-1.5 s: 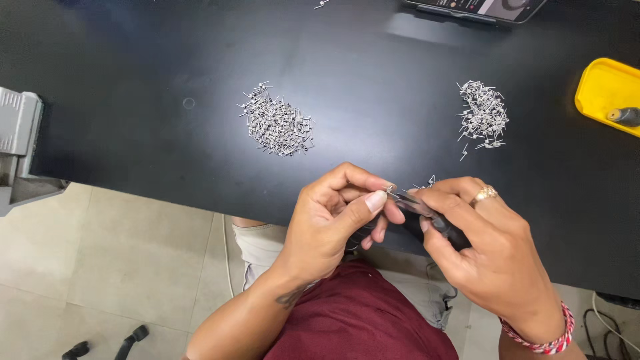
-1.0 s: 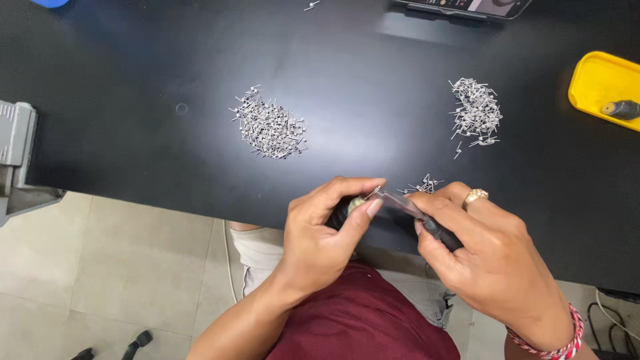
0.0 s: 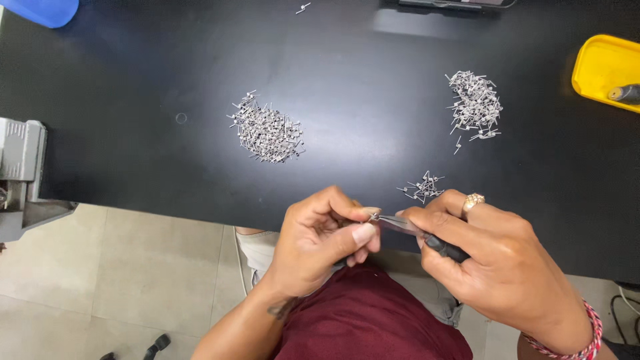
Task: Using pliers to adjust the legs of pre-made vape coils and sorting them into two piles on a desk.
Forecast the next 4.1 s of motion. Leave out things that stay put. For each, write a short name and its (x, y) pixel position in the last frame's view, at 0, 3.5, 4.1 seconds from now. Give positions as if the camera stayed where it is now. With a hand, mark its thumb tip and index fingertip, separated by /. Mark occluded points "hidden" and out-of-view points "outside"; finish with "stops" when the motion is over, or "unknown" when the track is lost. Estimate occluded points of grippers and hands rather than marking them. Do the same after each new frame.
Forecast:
black-handled flat-nose pliers: (420, 234) hidden (491, 210)
coil rod tool with black and brass handle: (345, 250) (308, 188) (346, 191)
left hand: (370, 229)/(360, 226) (319, 183)/(332, 166) (360, 187)/(375, 175)
right hand: (430, 235)/(402, 220) (634, 62)/(634, 62) (491, 204)/(482, 204)

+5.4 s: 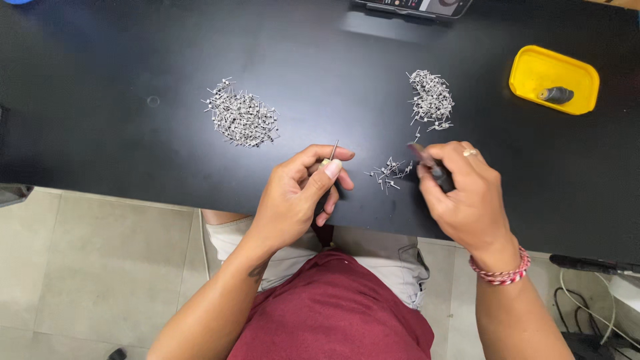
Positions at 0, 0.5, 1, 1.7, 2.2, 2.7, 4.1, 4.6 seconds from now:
black-handled flat-nose pliers: (432, 166) (424, 156) (465, 150) (415, 188) (389, 183) (387, 185) (383, 206) (384, 205)
coil rod tool with black and brass handle: (326, 171) (323, 173) (338, 193) (331, 192) (324, 202) (318, 182) (316, 207) (323, 214)
small wire vape coil: hidden hidden (411, 169) (351, 159) (349, 166) (345, 161) (341, 188) (342, 189)
left hand: (334, 164)/(349, 157) (330, 169)/(345, 158) (364, 187)/(374, 172) (344, 167)/(351, 164) (336, 168)/(345, 168) (345, 177)/(347, 158) (338, 204)/(328, 199) (332, 192)/(339, 188)
right hand: (425, 169)/(424, 164) (415, 160)/(417, 151) (417, 164)/(439, 153) (401, 194)/(397, 180) (386, 187)/(369, 168) (387, 193)/(375, 173) (386, 211)/(365, 193) (389, 207)/(364, 192)

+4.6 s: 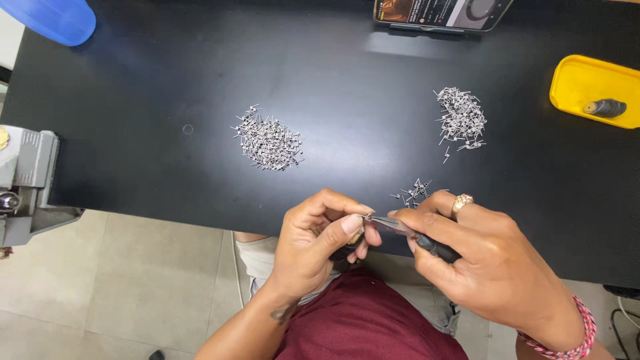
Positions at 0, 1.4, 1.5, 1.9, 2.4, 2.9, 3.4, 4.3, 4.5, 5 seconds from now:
black-handled flat-nose pliers: (412, 234) (457, 215) (458, 216) (449, 217) (414, 220) (406, 220) (403, 233) (413, 233) (419, 230) (407, 241)
coil rod tool with black and brass handle: (349, 243) (375, 241) (374, 241) (372, 235) (347, 234) (336, 215) (334, 231) (349, 243) (341, 242) (327, 242)
small wire vape coil: (368, 217) (416, 230) (415, 230) (404, 224) (365, 198) (363, 195) (358, 212) (368, 214) (360, 214) (365, 233)
left hand: (357, 220)/(365, 216) (405, 237)/(406, 232) (404, 236)/(403, 233) (396, 232)/(393, 216) (355, 205)/(364, 201) (361, 210)/(365, 192) (350, 205)/(352, 215) (359, 218)/(362, 216) (360, 220)/(359, 194) (358, 236)/(360, 233)
right hand: (417, 237)/(391, 220) (423, 227)/(440, 224) (422, 227)/(439, 224) (417, 228)/(427, 215) (414, 222)/(395, 204) (405, 228)/(391, 206) (404, 239)/(384, 219) (417, 235)/(393, 214) (420, 233)/(399, 211) (413, 240)/(388, 222)

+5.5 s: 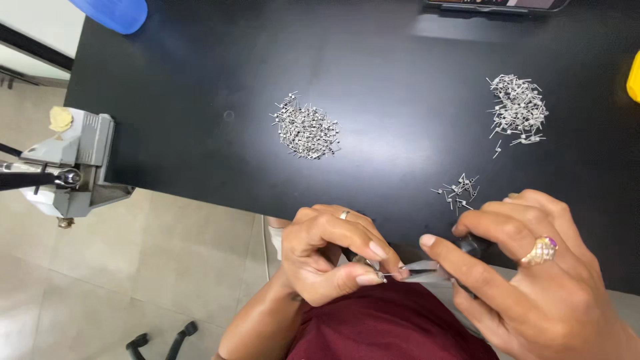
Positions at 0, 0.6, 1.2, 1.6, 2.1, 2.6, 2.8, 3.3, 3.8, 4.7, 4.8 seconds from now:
black-handled flat-nose pliers: (446, 272) (455, 270) (524, 193) (502, 183) (576, 185) (564, 190) (543, 200) (531, 208) (476, 214) (469, 224) (462, 228)
coil rod tool with black and brass handle: (352, 257) (340, 266) (258, 158) (359, 189) (427, 224) (430, 224) (431, 228) (428, 225) (400, 220) (384, 220) (386, 220)
small wire vape coil: (380, 275) (372, 285) (280, 128) hidden hidden hidden hidden hidden hidden hidden hidden
small wire vape coil: hidden hidden hidden hidden (504, 213) (484, 213) (473, 213) (464, 213) (424, 186) (423, 197) (417, 204)
left hand: (378, 272)/(379, 252) (373, 277)/(368, 263) (278, 129)/(273, 140) (369, 195)/(377, 174) (461, 223)/(471, 212) (460, 222)/(470, 213) (462, 225)/(459, 212) (456, 225)/(453, 202) (412, 192)/(421, 188) (418, 213)/(413, 200) (414, 216)/(403, 214)
right hand: (448, 261)/(430, 242) (461, 253)/(444, 238) (518, 194)/(512, 187) (495, 186)/(490, 182) (513, 213)/(543, 190) (500, 218)/(534, 196) (484, 220)/(512, 203) (472, 219)/(501, 209) (474, 218)/(456, 197) (467, 227)/(448, 205) (466, 231)/(443, 210)

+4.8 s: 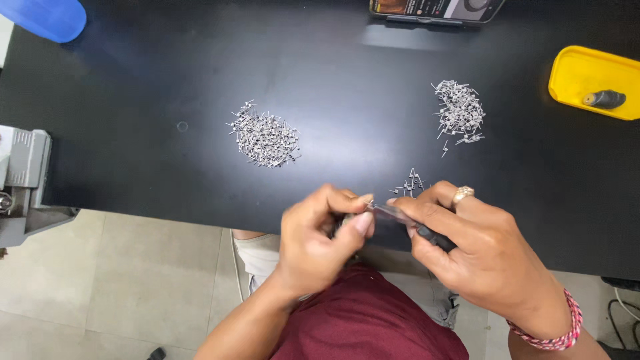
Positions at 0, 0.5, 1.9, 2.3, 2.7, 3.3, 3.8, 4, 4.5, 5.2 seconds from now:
black-handled flat-nose pliers: (413, 224) (419, 223) (402, 267) (462, 219) (454, 197) (498, 186) (498, 186) (483, 202) (446, 219) (422, 213)
coil rod tool with black and brass handle: (342, 222) (348, 231) (315, 260) (279, 234) (232, 164) (352, 218) (379, 231) (385, 234) (361, 223) (352, 206)
small wire vape coil: (371, 204) (368, 203) (354, 272) (319, 231) (240, 121) hidden hidden hidden hidden hidden
small wire vape coil: hidden hidden hidden hidden hidden (441, 207) (429, 215) (423, 223) (382, 192) (379, 189)
left hand: (368, 216)/(358, 214) (362, 210)/(366, 203) (348, 267)/(351, 258) (310, 223)/(310, 225) (245, 126)/(238, 147) (379, 219)/(387, 208) (410, 226)/(414, 219) (412, 229)/(413, 218) (374, 200)/(380, 195) (378, 205)/(384, 185)
right hand: (417, 226)/(395, 208) (421, 225)/(400, 202) (402, 262)/(384, 242) (453, 218)/(447, 205) (456, 199)/(445, 192) (450, 206)/(473, 189) (444, 217)/(473, 193) (432, 226)/(458, 207) (433, 226)/(429, 210) (421, 218)/(407, 198)

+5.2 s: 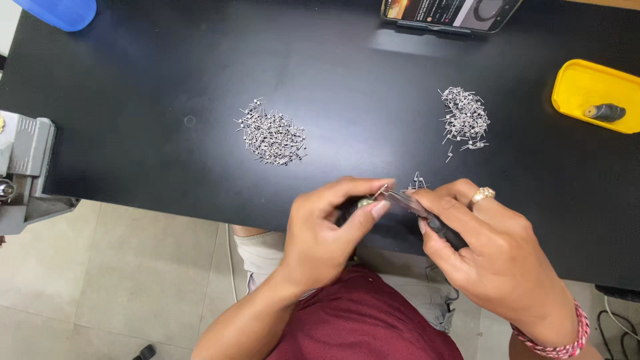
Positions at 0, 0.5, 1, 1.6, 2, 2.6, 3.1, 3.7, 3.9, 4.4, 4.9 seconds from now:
black-handled flat-nose pliers: (426, 215) (417, 227) (420, 229) (431, 225) (418, 231) (419, 259) (422, 233) (415, 222) (414, 223) (409, 234) (415, 247)
coil rod tool with black and brass handle: (358, 206) (352, 226) (352, 229) (348, 234) (339, 230) (334, 253) (322, 220) (351, 238) (353, 238) (346, 243) (352, 254)
small wire vape coil: (385, 190) (375, 205) (377, 208) (368, 205) (376, 223) (362, 268) (367, 237) (371, 209) (373, 213) (368, 220) (367, 240)
left hand: (383, 206)/(390, 186) (369, 197)/(370, 208) (375, 222)/(361, 220) (368, 212)/(366, 188) (368, 227)/(365, 223) (360, 261)/(358, 247) (346, 217)/(337, 201) (357, 212)/(366, 210) (362, 215)/(368, 214) (362, 211)/(362, 221) (364, 240)/(365, 234)
right hand: (425, 220)/(412, 200) (419, 233)/(402, 213) (424, 234)/(402, 215) (432, 229)/(416, 208) (423, 229)/(404, 208) (419, 255)/(404, 235) (429, 236)/(411, 216) (422, 225)/(400, 207) (420, 226)/(398, 208) (416, 240)/(391, 219) (422, 247)/(401, 232)

